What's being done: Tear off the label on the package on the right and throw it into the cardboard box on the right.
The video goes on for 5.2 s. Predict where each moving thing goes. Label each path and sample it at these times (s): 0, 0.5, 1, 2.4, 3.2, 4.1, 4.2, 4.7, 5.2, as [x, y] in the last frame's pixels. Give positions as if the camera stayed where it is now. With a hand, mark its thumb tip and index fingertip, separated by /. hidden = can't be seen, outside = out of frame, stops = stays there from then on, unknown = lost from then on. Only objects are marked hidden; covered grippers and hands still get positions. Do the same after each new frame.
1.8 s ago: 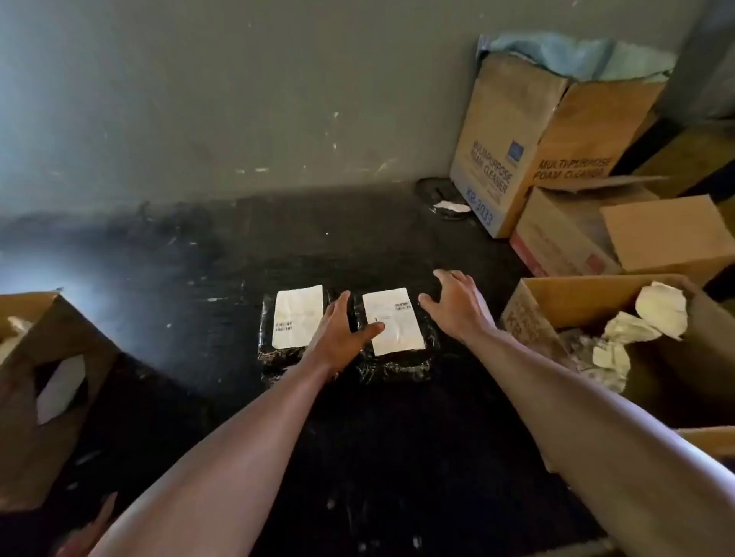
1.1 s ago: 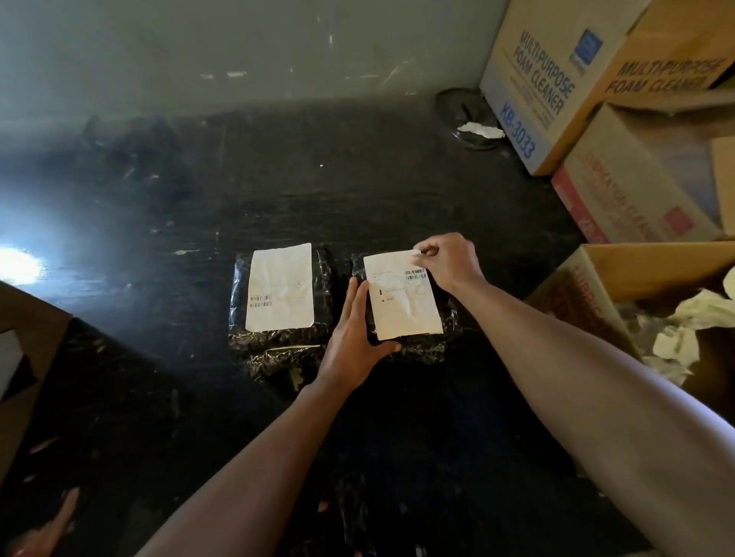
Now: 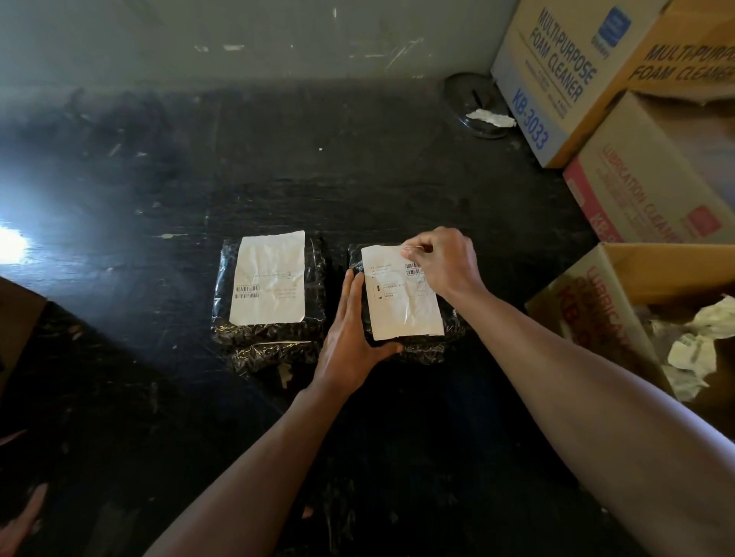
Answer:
left hand: [401, 345]/[357, 268] [399, 346]/[357, 270] [399, 348]/[357, 271] [400, 344]/[365, 274] [393, 345]/[363, 272] [385, 323]/[366, 275] [384, 324]/[366, 275] [383, 322]/[363, 275] [364, 306]/[368, 276]
right hand: [408, 248]/[407, 243] [405, 253]/[405, 247] [406, 257]/[405, 248] [414, 256]/[411, 250] [411, 262]/[411, 252] [414, 262]/[415, 255] [416, 263]/[416, 255] [420, 264]/[420, 258] [429, 260]/[428, 251]

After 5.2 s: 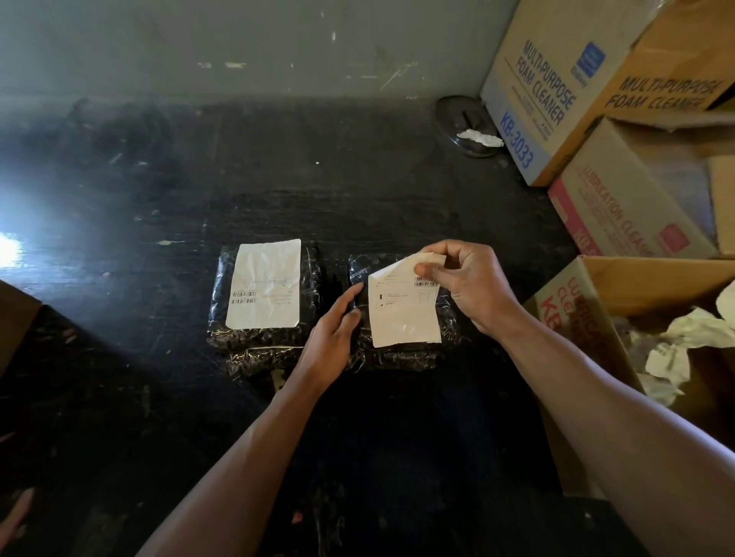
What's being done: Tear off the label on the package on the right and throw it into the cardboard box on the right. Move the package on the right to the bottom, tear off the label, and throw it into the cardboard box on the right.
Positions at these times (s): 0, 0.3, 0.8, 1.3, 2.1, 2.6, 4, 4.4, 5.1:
white shipping label: [404, 301] [409, 301] [413, 306] [422, 293] [734, 331] [698, 414] [689, 439] stops
black plastic-wrapped package: [402, 304] [402, 304] [402, 304] [402, 304] [402, 304] [402, 304] [407, 292] [402, 296] [406, 464]
left hand: [357, 312]/[361, 283] [363, 316]/[360, 286] [368, 314]/[365, 281] [368, 317]/[366, 284] [402, 309]/[371, 268] outside/[688, 319] [401, 295]/[357, 265] [402, 308]/[363, 267] [407, 506]/[351, 431]
right hand: [419, 269]/[418, 260] [421, 267]/[420, 259] [421, 275]/[419, 265] [442, 247]/[444, 235] outside outside [429, 294]/[459, 266] [423, 300]/[449, 268] [426, 492]/[457, 436]

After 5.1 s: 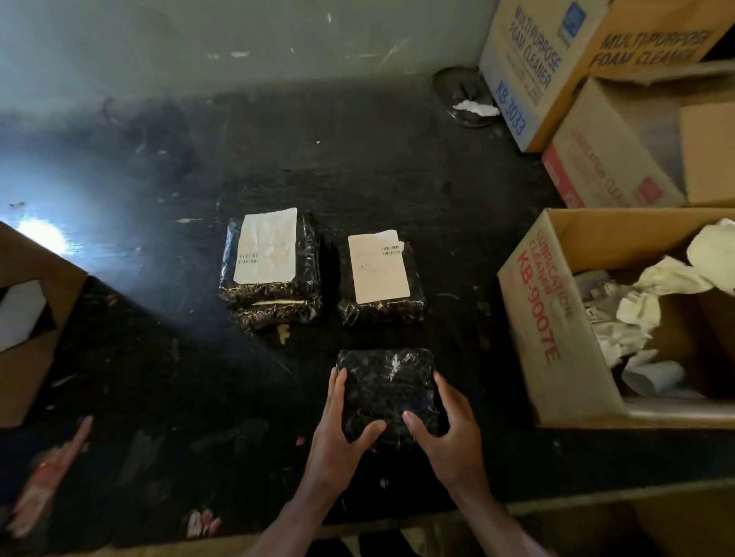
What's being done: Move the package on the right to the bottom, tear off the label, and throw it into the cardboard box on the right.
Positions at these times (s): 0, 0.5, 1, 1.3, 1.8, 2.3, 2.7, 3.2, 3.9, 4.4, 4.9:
black plastic-wrapped package: [388, 394] [389, 404] [393, 416] stops
white shipping label: [378, 266] [378, 266] [378, 266] [378, 266] [378, 266] [379, 266] [377, 266] [378, 266] [419, 200] [479, 227] [689, 281]
left hand: [385, 423]/[340, 366] [384, 433]/[342, 374] [369, 367]/[331, 330] [372, 316]/[336, 292] [388, 298]/[340, 258] [389, 312]/[341, 258] [387, 312]/[342, 260] [383, 315]/[344, 260] [380, 315]/[344, 262] [403, 296]/[369, 254] [631, 294]/[605, 236]
right hand: [405, 416]/[435, 374] [405, 425]/[436, 382] [405, 390]/[436, 354] [402, 344]/[436, 317] [396, 249]/[408, 232] [382, 239]/[382, 233] [378, 231]/[378, 229] [386, 230]/[386, 223] [436, 157]/[437, 149] [506, 179]/[509, 181] outside

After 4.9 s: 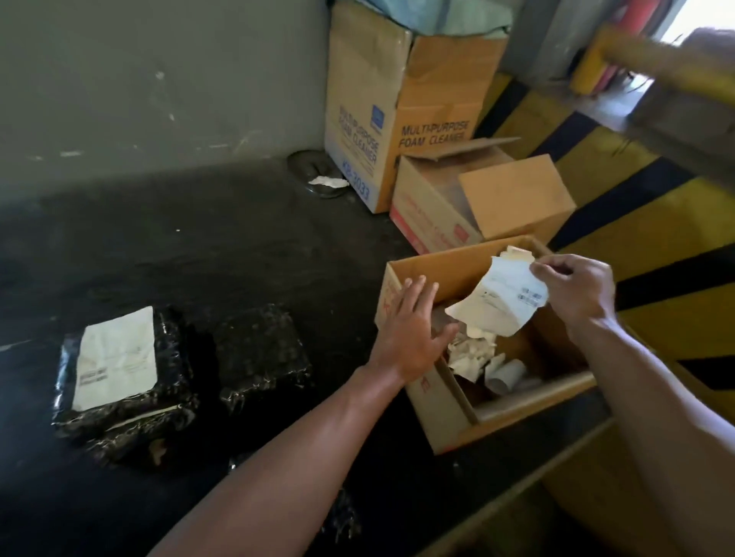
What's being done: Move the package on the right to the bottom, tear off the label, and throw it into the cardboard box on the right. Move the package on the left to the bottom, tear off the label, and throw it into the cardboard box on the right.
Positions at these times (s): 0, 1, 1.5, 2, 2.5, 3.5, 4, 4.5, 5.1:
white shipping label: [501, 296] [503, 337] [517, 356] stops
black plastic-wrapped package: [262, 357] [262, 357] [262, 357] [262, 357] [264, 350] [266, 376] [291, 474] [289, 480] [289, 480]
left hand: [457, 320]/[431, 277] [422, 317]/[388, 270] [169, 321]/[116, 304] [167, 331]/[118, 310] [246, 342]/[204, 340] [245, 394]/[198, 364] [271, 506]/[217, 464] [216, 471]/[158, 441] [98, 371]/[37, 351]
right hand: [535, 264]/[535, 263] [479, 294]/[494, 289] [255, 288]/[282, 269] [230, 317]/[263, 296] [268, 334]/[302, 313] [274, 379]/[313, 339] [301, 489]/[342, 430] [295, 445]/[332, 396] [148, 336]/[176, 310]

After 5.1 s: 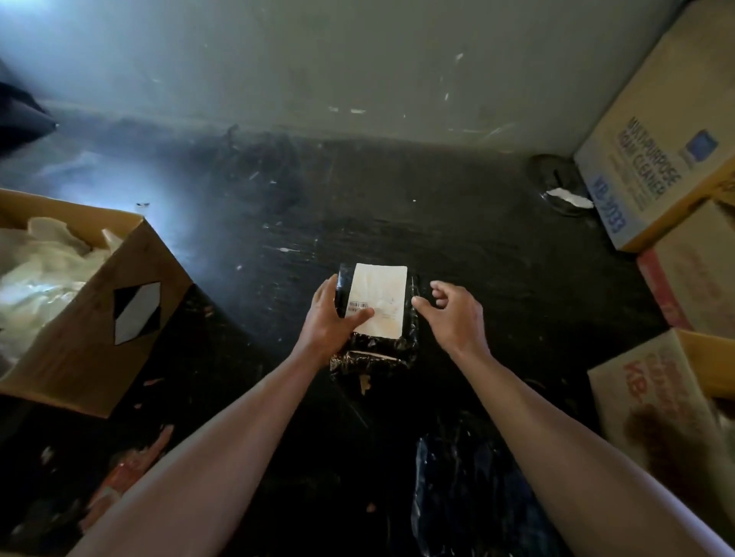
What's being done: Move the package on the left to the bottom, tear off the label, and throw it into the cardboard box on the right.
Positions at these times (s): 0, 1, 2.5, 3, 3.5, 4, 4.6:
white shipping label: [377, 300] [378, 304] [424, 266] [577, 339] outside outside outside
left hand: [372, 308]/[334, 271] [380, 333]/[346, 272] [375, 349]/[343, 282] [463, 329]/[431, 272] outside outside outside
right hand: [413, 297]/[433, 281] [393, 273]/[395, 271] [449, 235]/[450, 227] [612, 306]/[624, 295] outside outside outside

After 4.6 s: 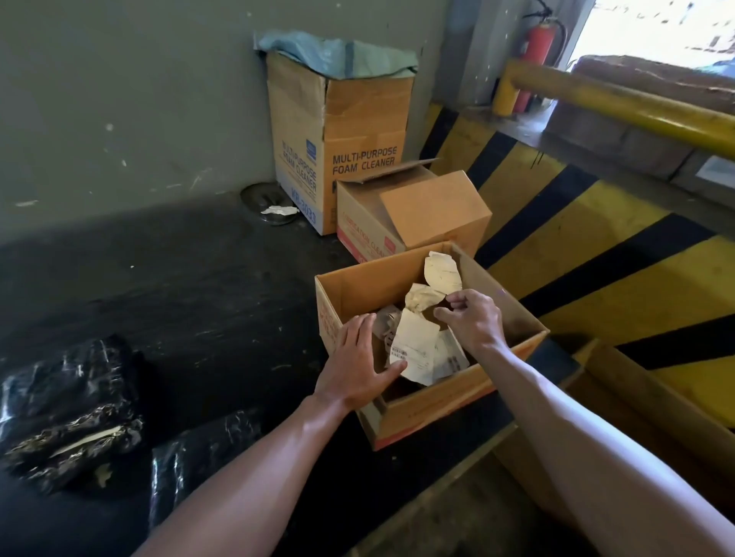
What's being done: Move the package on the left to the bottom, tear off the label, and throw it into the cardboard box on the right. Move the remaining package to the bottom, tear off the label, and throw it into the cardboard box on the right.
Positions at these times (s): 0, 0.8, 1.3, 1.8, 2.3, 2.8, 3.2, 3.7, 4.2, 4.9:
white shipping label: [416, 345] [382, 346] [382, 346] [382, 346] [382, 346] [382, 346] [382, 346] [382, 346] hidden hidden
black plastic-wrapped package: [67, 400] [67, 400] [69, 392] [73, 396] [49, 509] outside outside outside stops
white shipping label: hidden hidden hidden hidden [80, 406] [80, 406] [80, 406] [80, 406] [80, 406] [105, 403]
left hand: [407, 360]/[371, 310] [23, 394]/outside [51, 424]/[0, 392] [56, 432]/[3, 396] outside outside outside outside [42, 454]/outside [89, 453]/[27, 408]
right hand: [433, 310]/[445, 302] [138, 338]/[167, 314] [57, 401]/[107, 347] [56, 409]/[116, 355] [15, 550]/[99, 459] outside/[128, 517] outside/[118, 516] [30, 553]/[94, 475] [92, 401]/[124, 372] [104, 370]/[109, 361]

